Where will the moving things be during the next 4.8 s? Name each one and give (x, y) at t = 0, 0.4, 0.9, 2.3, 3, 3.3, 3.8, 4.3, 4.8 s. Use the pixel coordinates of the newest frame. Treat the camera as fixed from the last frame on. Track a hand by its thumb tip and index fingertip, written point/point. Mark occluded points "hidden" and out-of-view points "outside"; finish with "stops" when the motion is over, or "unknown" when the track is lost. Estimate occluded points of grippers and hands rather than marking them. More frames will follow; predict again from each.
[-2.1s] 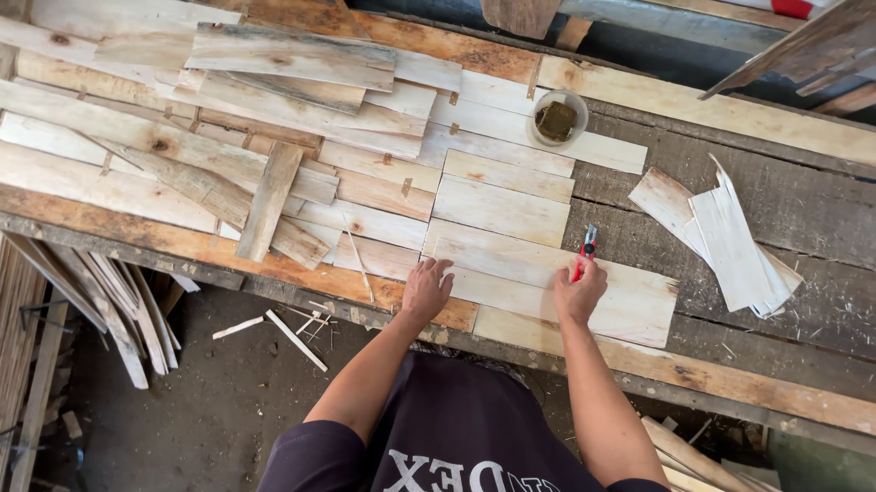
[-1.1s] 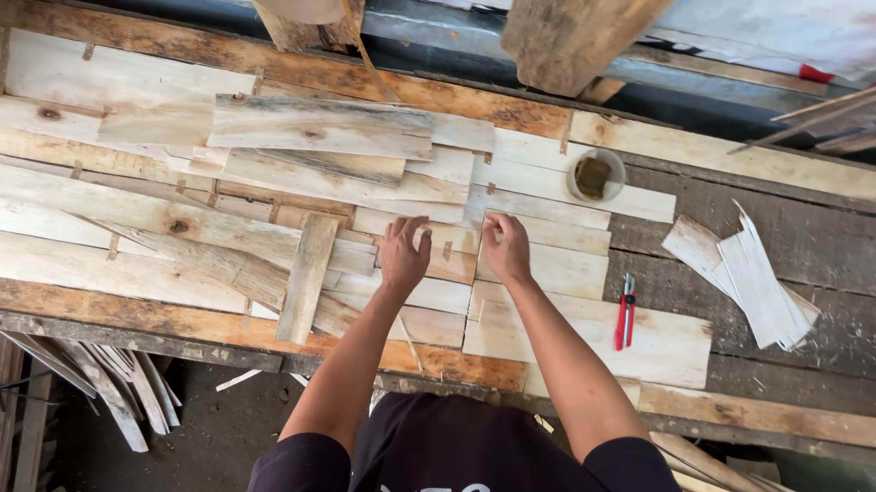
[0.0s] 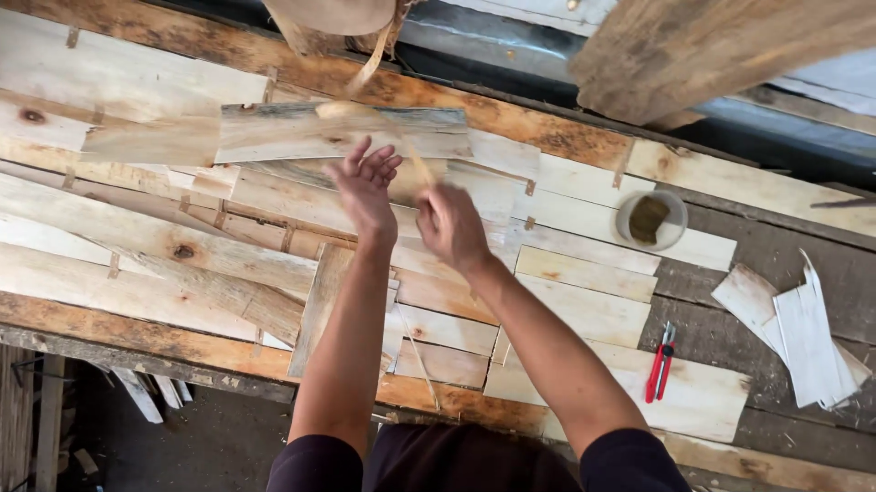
long brown perforated paper tape: (390, 130) (395, 152) (338, 147) (319, 157) (450, 347) (436, 365) (464, 387) (471, 389) (470, 396)
left hand: (332, 164)/(369, 142) (386, 177)/(368, 176) (383, 161)/(406, 156) (497, 346)/(485, 339) (454, 338)/(445, 301) (536, 391)/(531, 362) (523, 395)/(518, 391) (529, 407)/(523, 402) (518, 407)/(513, 399)
right hand: (423, 203)/(421, 200) (440, 288)/(442, 289) (409, 204)/(412, 172) (517, 330)/(520, 317) (574, 350)/(577, 346) (541, 375)/(540, 371) (535, 406)/(543, 392) (528, 412)/(534, 400) (526, 401)/(525, 397)

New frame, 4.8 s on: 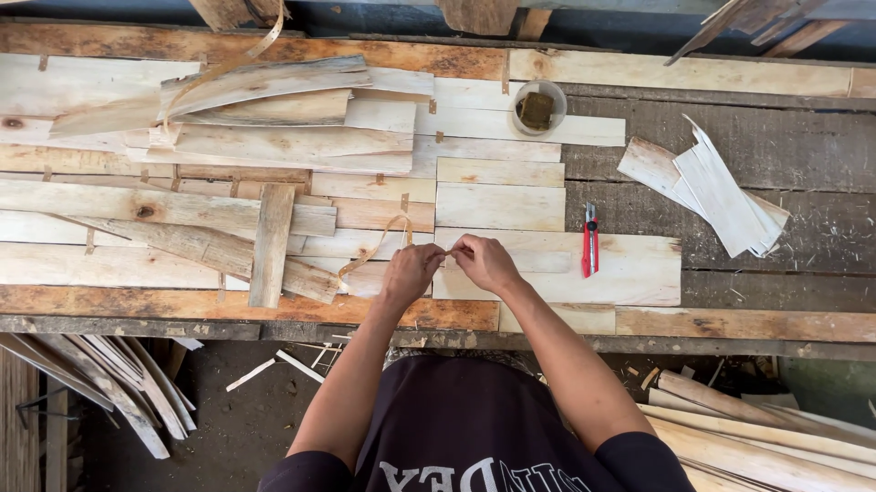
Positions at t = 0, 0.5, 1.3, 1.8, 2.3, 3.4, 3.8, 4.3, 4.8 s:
long brown perforated paper tape: (387, 230) (377, 221) (335, 235) (343, 240) (346, 240) (353, 238) (359, 233) stops
short piece of brown paper tape: hidden hidden hidden hidden hidden hidden hidden (476, 227) (521, 195)
narrow pale veneer strip: (527, 260) (527, 260) (527, 260) (527, 260) (527, 260) (508, 250) (525, 251) stops
left hand: (445, 257)/(442, 256) (418, 236)/(421, 235) (413, 208)/(402, 172) (428, 223)/(426, 229) (384, 271)/(379, 268) (385, 241)/(387, 237) (434, 236)/(441, 216) (473, 232)/(472, 223) (507, 205)/(509, 212)
right hand: (452, 253)/(454, 255) (428, 234)/(426, 239) (457, 210)/(451, 211) (471, 210)/(468, 201) (417, 284)/(415, 263) (434, 241)/(439, 227) (443, 231)/(441, 228) (484, 223)/(477, 223) (525, 190)/(521, 194)

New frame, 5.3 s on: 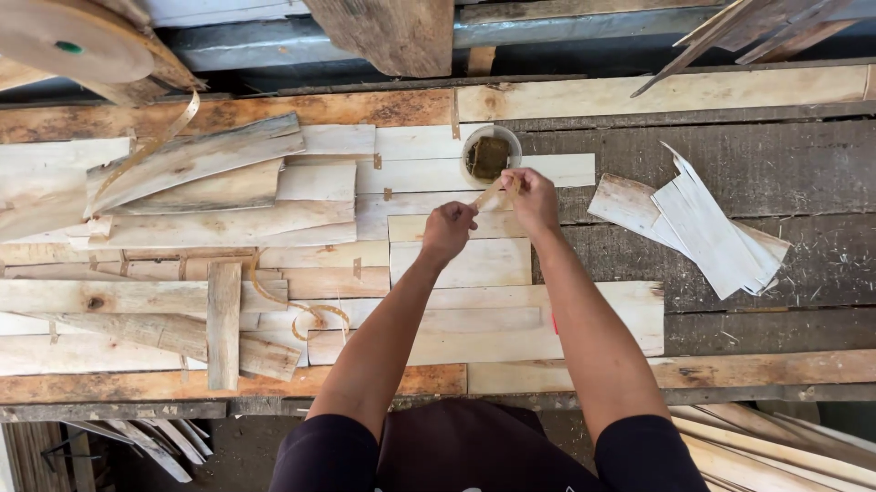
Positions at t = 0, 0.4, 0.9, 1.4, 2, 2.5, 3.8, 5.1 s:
short piece of brown paper tape: (487, 195) (494, 154) (472, 163) (471, 195) (463, 206) (466, 210) (425, 257) (385, 276)
left hand: (475, 207)/(476, 217) (481, 177)/(475, 198) (484, 177)/(478, 200) (454, 224)/(451, 248) (442, 243)/(441, 267) (440, 254)/(438, 277) (411, 316)/(413, 330) (386, 329)/(390, 341)
right hand: (503, 179)/(501, 177) (493, 163)/(531, 150) (481, 167)/(518, 150) (483, 166)/(514, 153) (484, 161)/(505, 161) (487, 157)/(503, 159) (434, 203)/(440, 201) (384, 222)/(390, 222)

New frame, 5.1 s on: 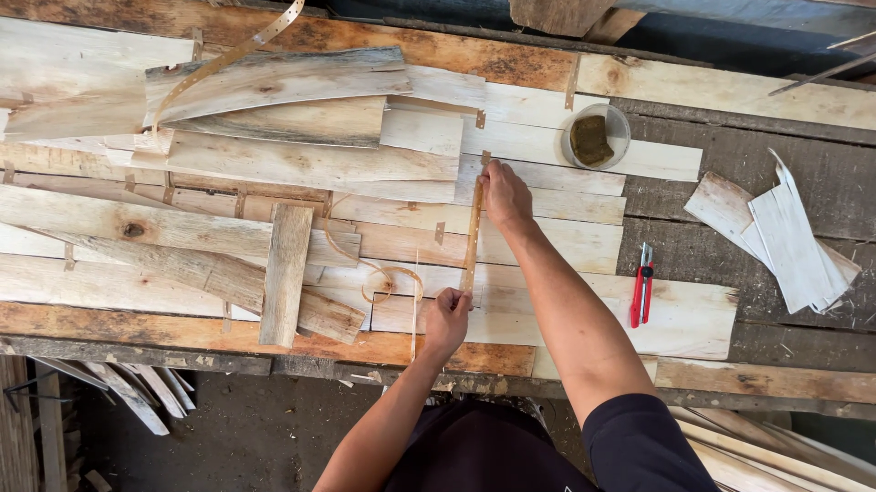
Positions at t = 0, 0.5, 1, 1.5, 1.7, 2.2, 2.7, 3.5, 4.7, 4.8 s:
left hand: (468, 291)/(468, 304) (469, 291)/(468, 305) (469, 290)/(468, 304) (465, 272)/(452, 282) (464, 240)/(465, 219) (458, 229)/(465, 198) stops

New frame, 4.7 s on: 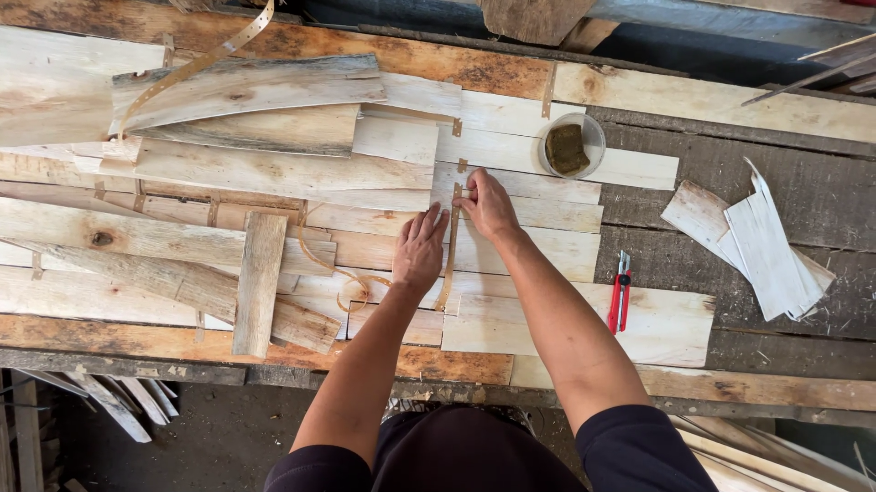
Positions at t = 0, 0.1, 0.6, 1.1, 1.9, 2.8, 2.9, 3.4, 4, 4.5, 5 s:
left hand: (437, 243)/(444, 211) (438, 244)/(444, 211) (437, 244)/(445, 211) (437, 244)/(445, 211) (437, 244)/(445, 211) (436, 245)/(442, 211) (435, 245)/(441, 211) (435, 251)/(454, 215) (433, 247)/(454, 230) (431, 243)/(441, 232) (451, 240)/(443, 217)
right hand: (454, 201)/(472, 188) (454, 201)/(472, 188) (454, 205)/(471, 190) (452, 210)/(469, 187) (458, 210)/(469, 200) (468, 208)/(470, 196) stops

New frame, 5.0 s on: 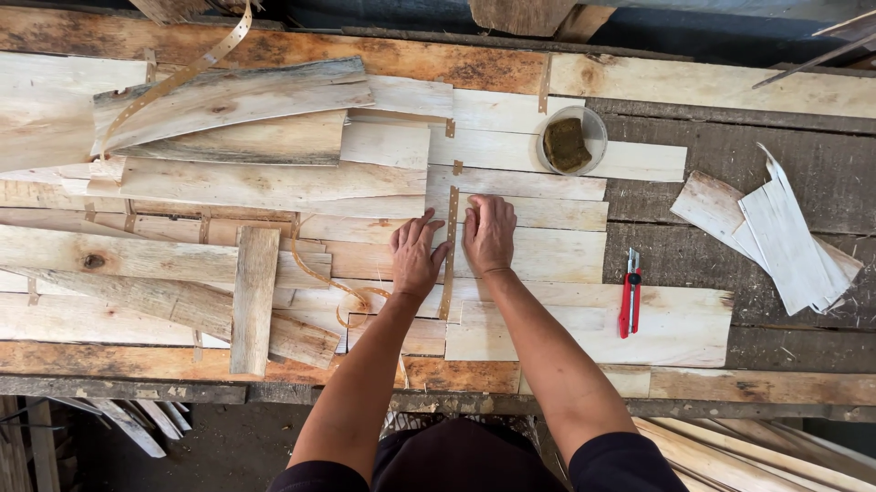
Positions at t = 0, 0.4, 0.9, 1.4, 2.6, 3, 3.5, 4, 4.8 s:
narrow pale veneer strip: (558, 318) (558, 318) (558, 318) (558, 318) (535, 298) (533, 312) (532, 312) (535, 309) (535, 300)
left hand: (450, 244)/(441, 221) (454, 258)/(443, 221) (455, 268)/(448, 220) (453, 273)/(448, 221) (450, 272)/(446, 221) (449, 271)/(445, 221) (450, 271)/(445, 222) (446, 267)/(446, 220) (437, 269)/(435, 255)
right hand: (470, 210)/(473, 198) (469, 210)/(472, 198) (468, 211)/(471, 198) (469, 215)/(471, 201) (457, 270)/(474, 273) (452, 288)/(475, 288) (449, 286)/(476, 293) (449, 284)/(478, 288) (450, 279)/(479, 284)

